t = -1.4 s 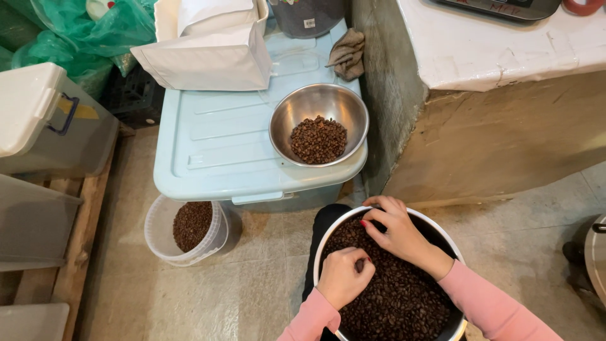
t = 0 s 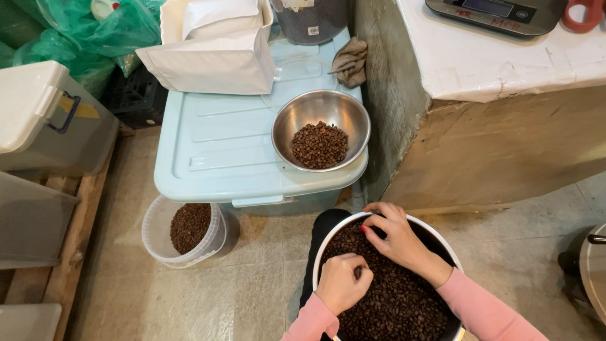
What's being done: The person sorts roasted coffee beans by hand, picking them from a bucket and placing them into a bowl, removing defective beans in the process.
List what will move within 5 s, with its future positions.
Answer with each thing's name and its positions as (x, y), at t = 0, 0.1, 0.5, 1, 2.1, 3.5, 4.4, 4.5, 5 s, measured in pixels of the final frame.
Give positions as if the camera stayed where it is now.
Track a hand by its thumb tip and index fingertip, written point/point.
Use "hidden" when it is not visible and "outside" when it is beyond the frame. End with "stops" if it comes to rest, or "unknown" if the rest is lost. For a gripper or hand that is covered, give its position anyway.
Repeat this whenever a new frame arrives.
dark roasted coffee beans: (388, 292) (388, 292) (388, 292) (388, 292) (388, 292) (386, 278) (392, 278) stops
left hand: (364, 271)/(365, 275) (364, 271)/(364, 275) (364, 270)/(364, 274) (363, 270)/(364, 274) (363, 270)/(364, 273) (373, 257)/(365, 231) (386, 232)/(387, 242) (380, 230)/(386, 243) (366, 231)/(375, 240)
right hand: (367, 232)/(366, 228) (367, 232)/(366, 228) (367, 231)/(366, 227) (367, 232)/(366, 227) (367, 231)/(367, 228) (397, 249)/(405, 230) (405, 247)/(412, 236) (403, 243)/(406, 233) (413, 246)/(408, 231)

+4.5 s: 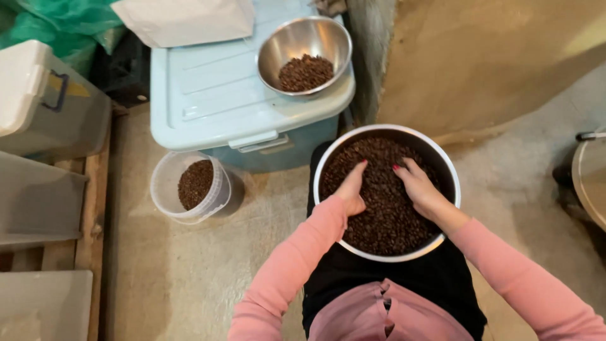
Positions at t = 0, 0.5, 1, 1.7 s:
left hand: (368, 155)/(377, 171) (356, 160)/(367, 172) (353, 160)/(364, 174) (351, 162)/(364, 172)
right hand: (391, 162)/(394, 157) (396, 156)/(393, 149) (416, 184)/(398, 165) (406, 181)/(397, 174)

